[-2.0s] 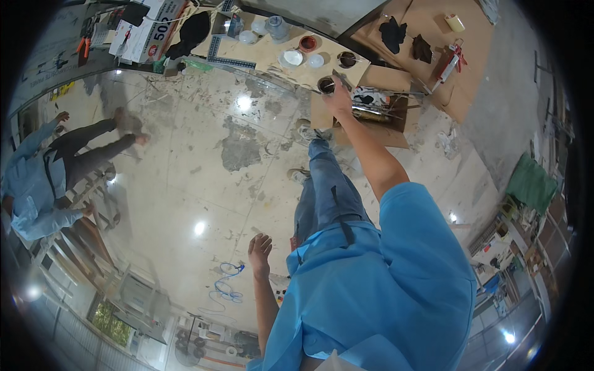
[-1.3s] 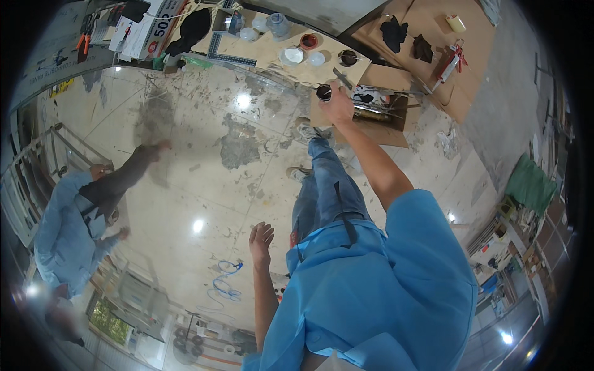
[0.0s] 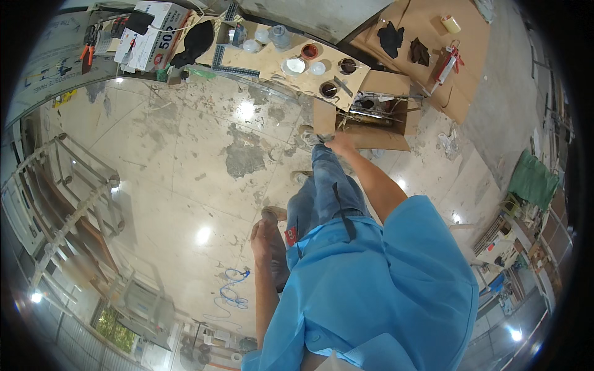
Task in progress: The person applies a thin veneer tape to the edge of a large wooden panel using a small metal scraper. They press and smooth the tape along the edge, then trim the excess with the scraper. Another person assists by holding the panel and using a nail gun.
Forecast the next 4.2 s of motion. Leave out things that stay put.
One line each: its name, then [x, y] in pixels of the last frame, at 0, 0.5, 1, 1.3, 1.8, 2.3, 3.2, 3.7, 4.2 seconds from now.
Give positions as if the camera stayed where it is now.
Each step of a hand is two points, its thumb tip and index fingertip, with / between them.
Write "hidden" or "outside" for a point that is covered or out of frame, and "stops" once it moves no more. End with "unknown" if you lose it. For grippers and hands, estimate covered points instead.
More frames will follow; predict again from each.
left hand: [260, 222]/[265, 218] [249, 216]/[254, 211] [262, 233]/[266, 230] [264, 229]/[268, 227] [165, 226]/[170, 221] [146, 195]/[152, 191] [180, 238]/[181, 235] [161, 252]/[161, 248] [169, 262]/[170, 259]
right hand: [326, 145]/[332, 138] [317, 123]/[322, 123] [210, 151]/[215, 149] [214, 155]/[218, 153] [186, 119]/[195, 120] [214, 142]/[217, 144] [126, 192]/[128, 189] [112, 220]/[114, 216] [86, 279]/[83, 279]

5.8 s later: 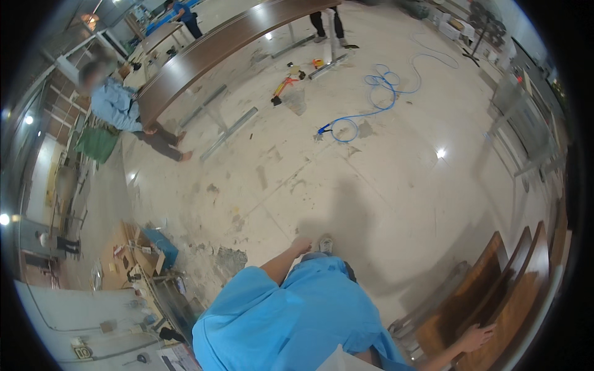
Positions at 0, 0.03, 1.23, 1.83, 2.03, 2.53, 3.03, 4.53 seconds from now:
left hand: [312, 241]/[312, 243] [314, 239]/[314, 241] [293, 245]/[295, 249] [290, 249]/[293, 252] [292, 251]/[295, 253] [289, 243]/[293, 243] [265, 284]/[268, 284] [190, 242]/[198, 242]
right hand: [481, 327]/[498, 323] [482, 327]/[498, 324] [397, 211]/[396, 216] [370, 217]/[370, 220] [379, 211]/[379, 213] [365, 212]/[366, 215] [309, 182]/[311, 184] [138, 227]/[141, 227]

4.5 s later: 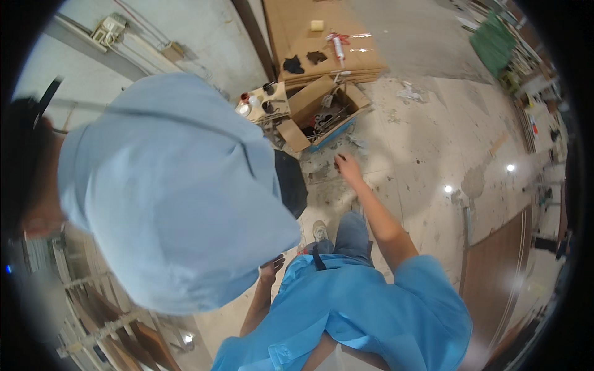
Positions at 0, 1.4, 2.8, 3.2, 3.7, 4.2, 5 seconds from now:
small metal scraper blade: [277, 101] hidden outside outside outside outside outside
left hand: [272, 254]/[276, 251] [382, 271]/[383, 267] [428, 350]/[435, 351] [437, 370]/[444, 368] outside outside outside
right hand: [335, 156]/[335, 159] [331, 158]/[331, 158] outside outside outside outside outside

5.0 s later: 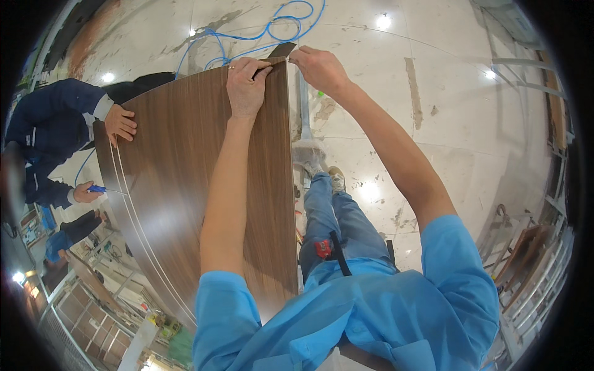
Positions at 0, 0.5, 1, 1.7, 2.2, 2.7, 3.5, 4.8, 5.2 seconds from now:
small metal scraper blade: [277, 61] [276, 106] [278, 173] [288, 257] [291, 295] [292, 316] [297, 340] [299, 359] [299, 360]
left hand: [269, 69]/[267, 66] [268, 114]/[267, 109] [273, 180]/[271, 176] [284, 264]/[283, 263] [287, 300]/[286, 301] [289, 319]/[288, 319] [294, 343]/[294, 344] [297, 361]/[296, 361] [296, 362]/[296, 362]
right hand: [299, 62]/[295, 61] [299, 102]/[293, 99] [301, 166]/[295, 163] [305, 252]/[302, 250] [304, 290]/[300, 289] [303, 311]/[302, 311] [307, 336]/[304, 336] [306, 356]/[303, 356] [306, 359]/[303, 358]

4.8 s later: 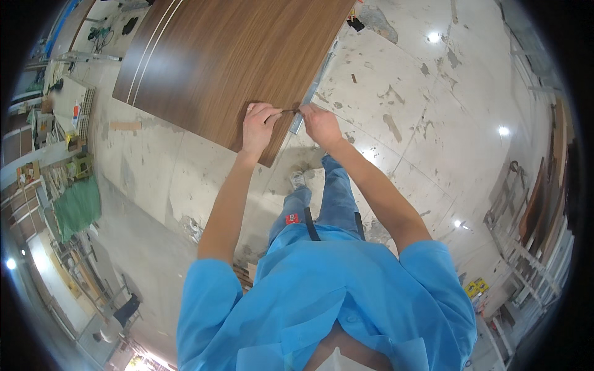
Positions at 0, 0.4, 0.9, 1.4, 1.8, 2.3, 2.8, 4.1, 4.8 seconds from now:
small metal scraper blade: [288, 110] [264, 158] [305, 139] [422, 117] [420, 99] [414, 9] outside outside outside
left hand: [279, 116]/[279, 111] [253, 163]/[254, 159] [312, 147]/[312, 145] [347, 64]/[350, 47] [347, 20]/[352, 9] outside outside outside outside
right hand: [306, 117]/[302, 110] [282, 166]/[277, 158] [311, 155]/[308, 151] [418, 124]/[414, 127] [418, 103]/[414, 106] [418, 13]/[415, 15] outside outside outside

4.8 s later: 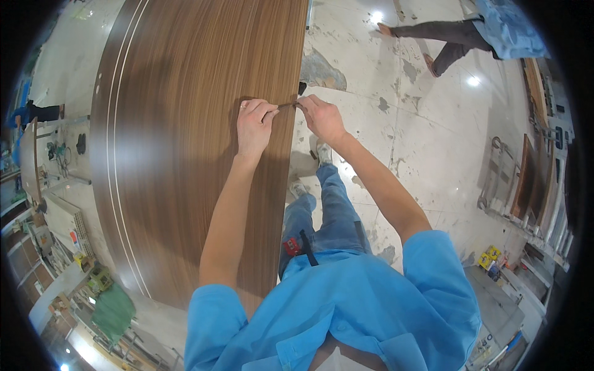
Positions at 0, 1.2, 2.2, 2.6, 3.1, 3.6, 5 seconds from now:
small metal scraper blade: [285, 105] [266, 267] [275, 311] [333, 246] [352, 126] outside outside
left hand: [275, 111]/[273, 108] [259, 273]/[258, 273] [270, 316]/[268, 312] [331, 246]/[329, 239] [350, 133]/[350, 135] outside outside
right hand: [305, 109]/[300, 102] [283, 263]/[279, 261] [281, 315]/[279, 311] [332, 253]/[333, 249] [357, 131]/[359, 136] outside outside

